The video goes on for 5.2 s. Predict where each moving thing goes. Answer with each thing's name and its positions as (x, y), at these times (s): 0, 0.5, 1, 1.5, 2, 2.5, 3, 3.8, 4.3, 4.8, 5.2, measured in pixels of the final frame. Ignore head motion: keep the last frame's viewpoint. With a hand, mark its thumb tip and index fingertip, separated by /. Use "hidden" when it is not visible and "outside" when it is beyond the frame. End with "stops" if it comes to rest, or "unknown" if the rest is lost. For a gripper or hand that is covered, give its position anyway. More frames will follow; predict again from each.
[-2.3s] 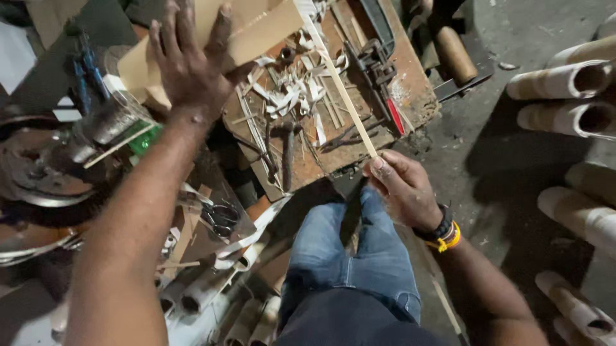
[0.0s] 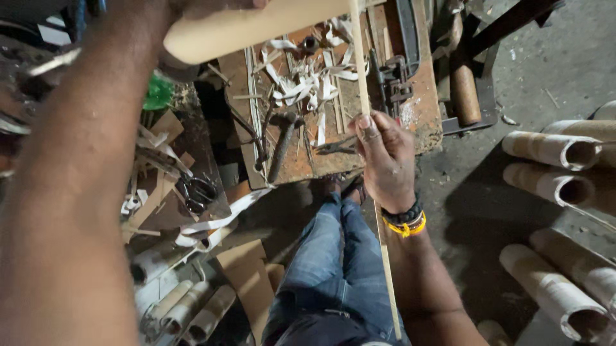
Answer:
long narrow tan strip: (366, 108) (356, 104) (362, 89) (357, 53) (367, 56) (386, 64) (405, 60) (385, 118) (362, 107) (355, 112) (351, 111)
cardboard-wrapped winding cylinder: hidden (262, 19) (265, 5) outside outside outside stops
metal hammer: (281, 142) (281, 142) (281, 142) (281, 142) (281, 142) (281, 142) (281, 142) (288, 134) (253, 139) outside outside
right hand: (366, 121)/(353, 129) (356, 119)/(344, 129) (363, 102)/(350, 113) (356, 62)/(348, 83) (369, 71)/(361, 89) (381, 87)/(378, 102) (409, 100)/(412, 109) (390, 169)/(383, 188) (372, 158)/(366, 173) (367, 157)/(364, 172) (363, 150)/(359, 166)

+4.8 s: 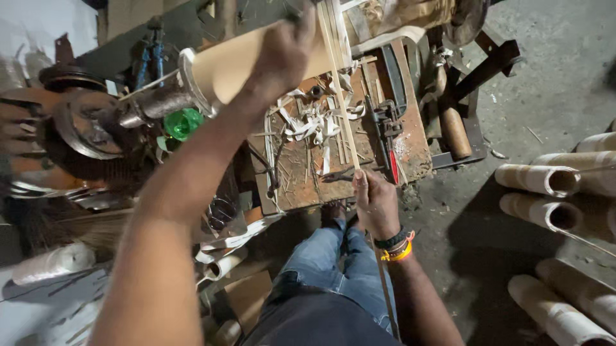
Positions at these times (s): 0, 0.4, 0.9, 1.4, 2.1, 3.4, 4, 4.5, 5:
long narrow tan strip: (350, 139) (348, 139) (352, 144) (348, 145) (345, 144) (347, 149) (344, 151) (345, 146) (342, 115)
metal hammer: (295, 21) (301, 15) (315, 20) (314, 20) (316, 13) (321, 14) (274, 81) (240, 130) (202, 216)
left hand: (299, 0)/(302, 18) (307, 4)/(307, 29) (306, 8)/(297, 42) (306, 7)/(301, 37) (304, 8)/(302, 32) (307, 9)/(304, 21) outside/(315, 4) (244, 138)/(255, 136) (212, 216)/(200, 217)
right hand: (361, 174)/(359, 187) (357, 168)/(355, 182) (357, 174)/(355, 186) (352, 174)/(349, 184) (354, 175)/(351, 184) (352, 179)/(350, 189) (354, 180)/(350, 192) (359, 168)/(355, 182) (379, 135)/(378, 151)

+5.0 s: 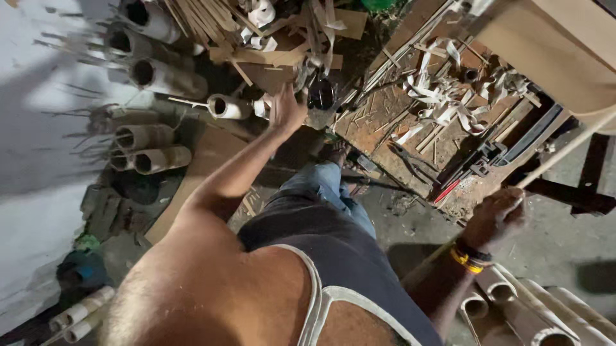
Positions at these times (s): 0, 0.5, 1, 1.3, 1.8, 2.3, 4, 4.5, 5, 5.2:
long narrow tan strip: (549, 163) (532, 172) (523, 185) (523, 185) (523, 185) (523, 176) (475, 197) (485, 193) (525, 164) (525, 164)
metal hammer: (302, 82) (307, 72) (314, 60) stops
left hand: (305, 88)/(292, 76) (303, 40)/(289, 28) (352, 51)/(342, 26) (369, 78)/(365, 53) (543, 131)/(534, 123) (529, 96)/(516, 96) unknown
right hand: (523, 192)/(499, 196) (505, 208)/(492, 204) (572, 167)/outside (611, 167)/outside (519, 134)/(519, 144) (496, 179)/(470, 178) (554, 115)/(521, 130) (567, 113)/(527, 125) outside outside

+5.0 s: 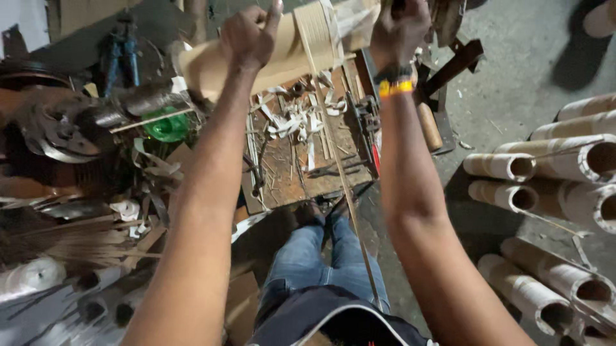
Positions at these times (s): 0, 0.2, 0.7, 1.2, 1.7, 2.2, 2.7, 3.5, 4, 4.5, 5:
long narrow tan strip: (329, 130) (329, 130) (329, 130) (329, 130) (323, 88) (339, 164) (329, 127) (329, 127) (325, 120) (334, 141) (336, 150)
white cloth tape: hidden (332, 32) (312, 53) (307, 47) (298, 43) (292, 30) (300, 35) (312, 44) (303, 49) (316, 30) (309, 43)
left hand: outside/(272, 19) (267, 5)/(262, 11) (310, 57)/(304, 69) (298, 45)/(291, 52) (296, 36)/(297, 36) (294, 18)/(292, 26) outside (303, 45)/(292, 50) (270, 58)/(259, 64) (301, 44)/(296, 38) (300, 38)/(292, 52)
right hand: outside (333, 47)/(331, 40) (307, 71)/(309, 63) (339, 82)/(320, 88) (327, 86)/(324, 107) (317, 73)/(316, 98) (393, 11)/(408, 19) (288, 67)/(289, 55) (322, 71)/(307, 86) (323, 75)/(312, 93) (317, 82)/(305, 95)

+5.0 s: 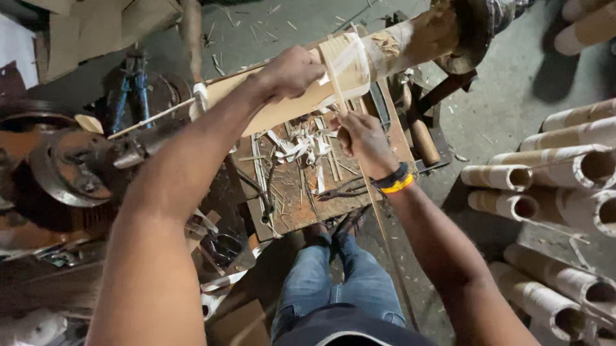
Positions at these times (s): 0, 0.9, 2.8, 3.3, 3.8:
long narrow tan strip: (366, 178) (361, 165) (368, 200) (364, 195) (350, 143)
white cloth tape: (329, 75) (338, 59) hidden hidden hidden
left hand: (320, 70)/(311, 84) (329, 74)/(337, 71) unknown
right hand: (344, 113)/(330, 125) (338, 68)/(339, 70) (342, 127)/(345, 154) (339, 118)/(342, 145) (353, 155)/(357, 175)

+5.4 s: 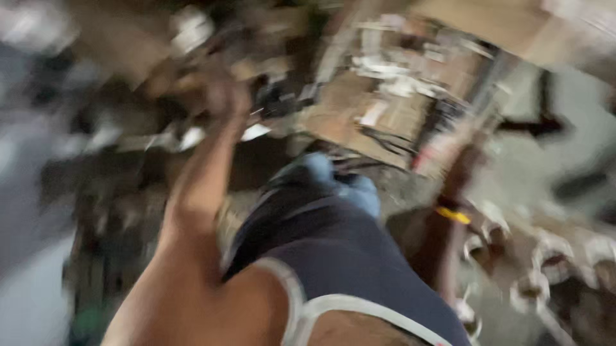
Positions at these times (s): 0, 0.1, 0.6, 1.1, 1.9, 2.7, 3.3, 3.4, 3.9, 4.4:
long narrow tan strip: (486, 101) (488, 114) (471, 112) (458, 120) (452, 117) (442, 117) (450, 117) (449, 115) (485, 105) (489, 109)
metal hammer: hidden hidden (335, 54) (417, 30) outside outside (562, 5) (559, 1) (269, 96) (254, 57)
left hand: (240, 74)/(229, 65) (241, 55)/(236, 53) (336, 64)/(332, 60) unknown
right hand: (480, 136)/(461, 149) (469, 140)/(449, 154) (460, 136)/(438, 154) (446, 145)/(428, 157) (438, 150)/(421, 165) (426, 154)/(411, 166) (437, 149)/(417, 162) (435, 147)/(417, 159) (465, 141)/(447, 160) (468, 146)/(452, 168)

